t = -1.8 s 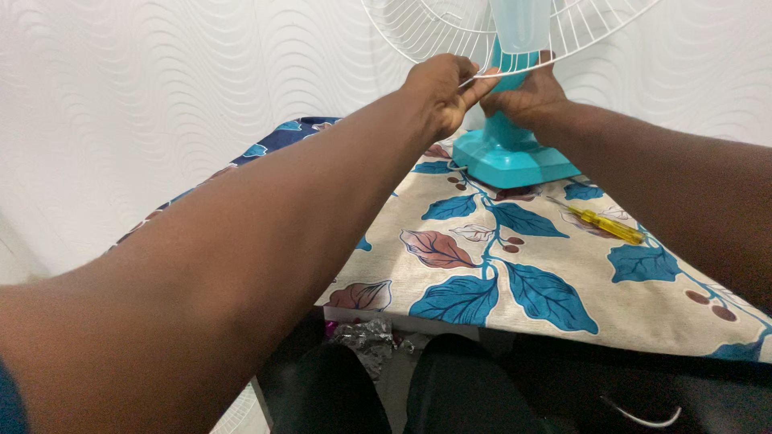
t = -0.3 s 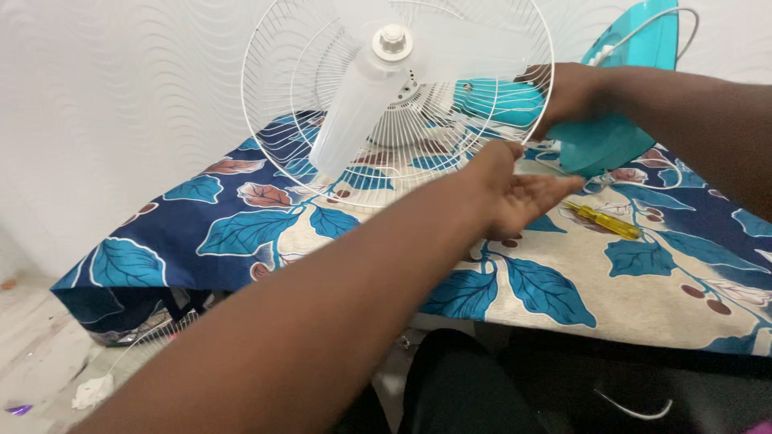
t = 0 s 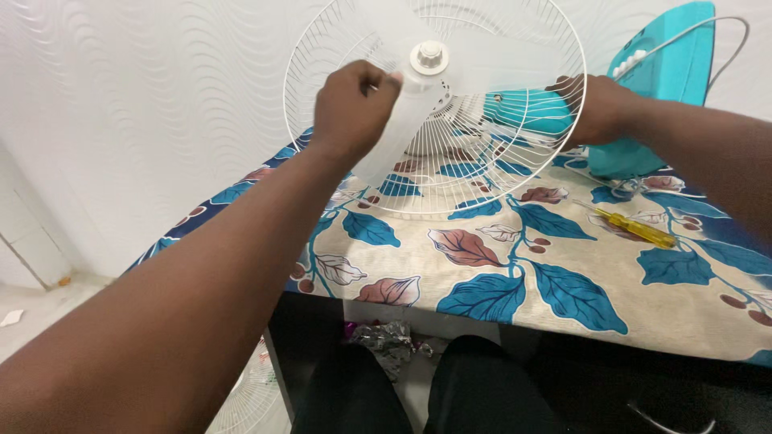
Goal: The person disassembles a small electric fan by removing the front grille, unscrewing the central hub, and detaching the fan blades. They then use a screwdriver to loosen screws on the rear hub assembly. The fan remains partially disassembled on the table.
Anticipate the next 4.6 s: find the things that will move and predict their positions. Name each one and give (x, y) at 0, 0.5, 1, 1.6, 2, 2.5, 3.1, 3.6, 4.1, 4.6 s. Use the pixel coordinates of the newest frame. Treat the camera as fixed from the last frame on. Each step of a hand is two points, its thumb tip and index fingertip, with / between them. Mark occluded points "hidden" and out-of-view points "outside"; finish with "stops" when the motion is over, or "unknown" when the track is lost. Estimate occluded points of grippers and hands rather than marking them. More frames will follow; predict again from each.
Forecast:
teal table fan with white wire guard: (492, 108) (487, 105) (479, 103) (476, 105) (478, 107) (476, 106) (479, 103) stops
translucent three-blade fan propeller: (427, 70) (419, 65) (404, 61) (402, 59) (410, 59) (409, 60) (411, 59) stops
white round hub cap nut: (429, 57) (421, 53) (407, 49) (404, 48) (411, 47) (410, 47) (412, 47) (413, 45) stops
left hand: (404, 86)/(395, 95) (417, 136)/(368, 109) (409, 148)/(367, 114) (404, 146)/(368, 111) (397, 145)/(368, 109) (401, 126)/(354, 109) (402, 130)/(356, 111) (407, 136)/(360, 110) (412, 133)/(369, 108) (417, 146)/(368, 114)
right hand: (549, 153)/(546, 90) (534, 147)/(549, 109) (586, 60)/(598, 40) (443, 101)/(464, 44) (449, 129)/(467, 53) (453, 130)/(467, 58) (462, 110)/(496, 36) (465, 116)/(496, 39) (472, 110)/(503, 38) (457, 99)/(481, 17)

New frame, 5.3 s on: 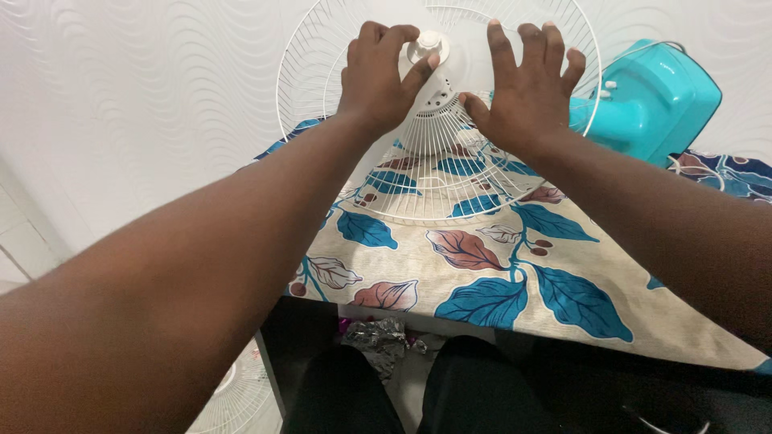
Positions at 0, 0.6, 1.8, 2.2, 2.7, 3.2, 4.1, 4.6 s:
left hand: (435, 64)/(415, 36) (440, 47)/(414, 26) (449, 38)/(419, 35) (446, 44)/(411, 41) (434, 68)/(412, 37) (402, 93)/(386, 67) stops
right hand: (469, 102)/(496, 26) (471, 99)/(499, 30) (492, 92)/(492, 24) (482, 91)/(495, 21) (471, 104)/(495, 25) (462, 95)/(470, 38) (425, 59)/(431, 30) (426, 61)/(434, 39)

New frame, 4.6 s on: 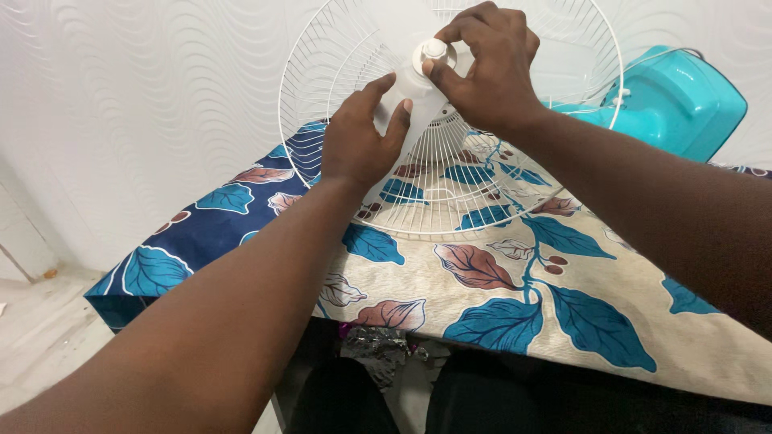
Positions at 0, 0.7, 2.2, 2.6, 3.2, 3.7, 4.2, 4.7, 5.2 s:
right hand: (433, 71)/(442, 48) (426, 75)/(435, 48) (434, 79)/(436, 49) (442, 77)/(441, 44) (432, 86)/(455, 56) (435, 88)/(452, 38) (435, 89)/(453, 39) (435, 91)/(451, 40) (433, 90)/(458, 41)

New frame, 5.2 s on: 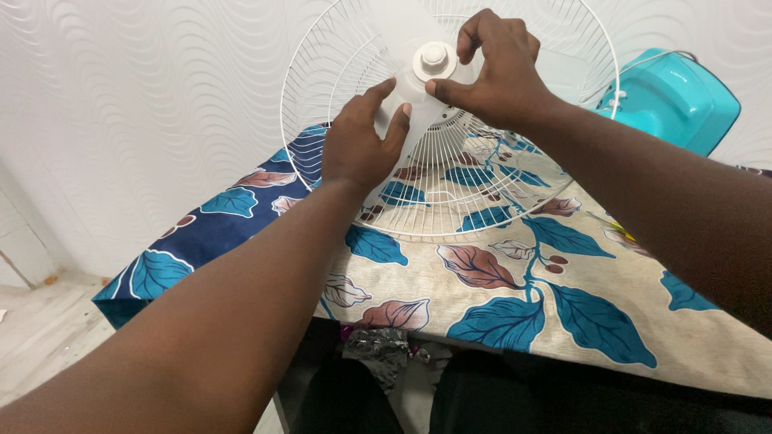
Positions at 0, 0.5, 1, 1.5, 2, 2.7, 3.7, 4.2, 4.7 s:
white round hub cap nut: (434, 59) (436, 58) (438, 56) (457, 82) (468, 81) (474, 112) (489, 154) stops
left hand: (408, 109)/(391, 81) (408, 110)/(391, 82) (409, 110)/(393, 81) (408, 110)/(386, 85) (397, 101)/(389, 132) (391, 100)/(384, 143) (390, 98)/(378, 145) (382, 112)/(374, 153) (380, 112)/(370, 154)
right hand: (435, 95)/(458, 47) (434, 94)/(446, 43) (439, 74)/(458, 52) (462, 97)/(483, 72) (469, 99)/(492, 75) (468, 135)/(473, 92) (481, 179)/(484, 146) (481, 176)/(484, 150) (486, 176)/(486, 149)

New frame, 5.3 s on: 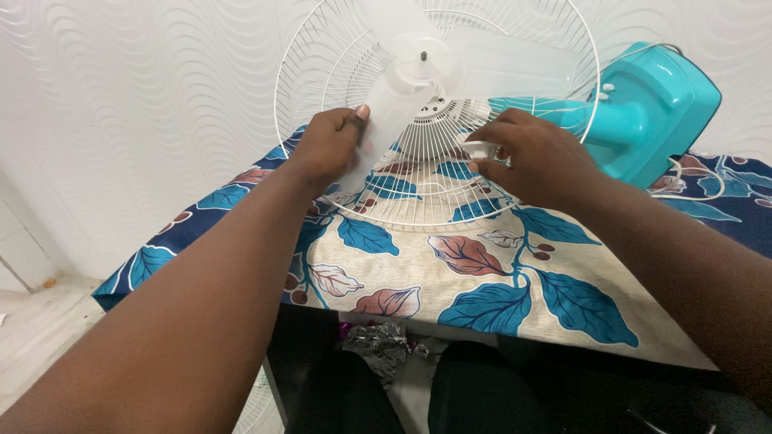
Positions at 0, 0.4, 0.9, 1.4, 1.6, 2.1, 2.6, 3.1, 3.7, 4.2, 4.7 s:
translucent three-blade fan propeller: (422, 63) (421, 58) (422, 51) (421, 56) (422, 55) (423, 51) (418, 40) (422, 45) (423, 47) (429, 85) (436, 89)
white round hub cap nut: (481, 149) (480, 149) (481, 150) (480, 151) (480, 151) (481, 152) (481, 152) (479, 146) (543, 94) (519, 118) (528, 114)
left hand: (366, 106)/(372, 137) (360, 101)/(369, 128) (360, 94)/(370, 126) (357, 96)/(369, 124) (355, 96)/(369, 121) (357, 93)/(369, 120) (354, 93)/(365, 119) (358, 92)/(367, 122) (361, 96)/(368, 127) (385, 119)/(371, 80) (508, 98)/(498, 99)
right hand: (473, 169)/(473, 144) (472, 168)/(472, 142) (472, 170)/(475, 145) (471, 173)/(477, 144) (471, 174)/(477, 144) (472, 175)/(477, 144) (471, 175)/(478, 143) (470, 168)/(480, 138) (529, 114)/(559, 81) (516, 126)/(516, 114) (518, 130)/(523, 107)

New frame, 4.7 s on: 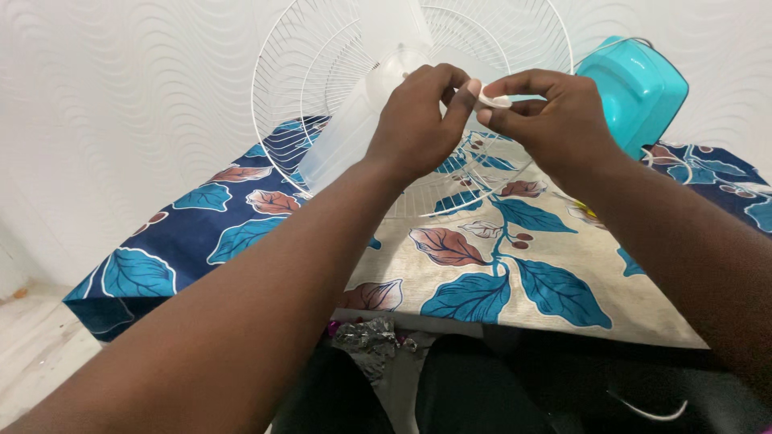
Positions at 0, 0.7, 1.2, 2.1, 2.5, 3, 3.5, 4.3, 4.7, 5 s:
white round hub cap nut: (493, 101) (629, 119) (706, 153) (737, 206) (738, 211) (737, 209) (747, 217) (732, 217) (724, 217) (718, 217)
left hand: (473, 85)/(465, 87) (606, 109)/(602, 114) (677, 142)/(669, 148) (701, 223)/(682, 200) (709, 225)/(685, 205) (711, 232)/(698, 204) (698, 205)/(702, 183) (519, 93)/(527, 71) (384, 83)/(385, 62) (346, 112)/(334, 100)
right hand: (484, 117)/(489, 94) (627, 139)/(637, 125) (697, 169)/(709, 150) (726, 221)/(743, 206) (732, 221)/(751, 209) (730, 221)/(754, 208) (718, 198)/(756, 177) (529, 104)/(544, 81) (459, 106)/(470, 75) (443, 109)/(467, 51)

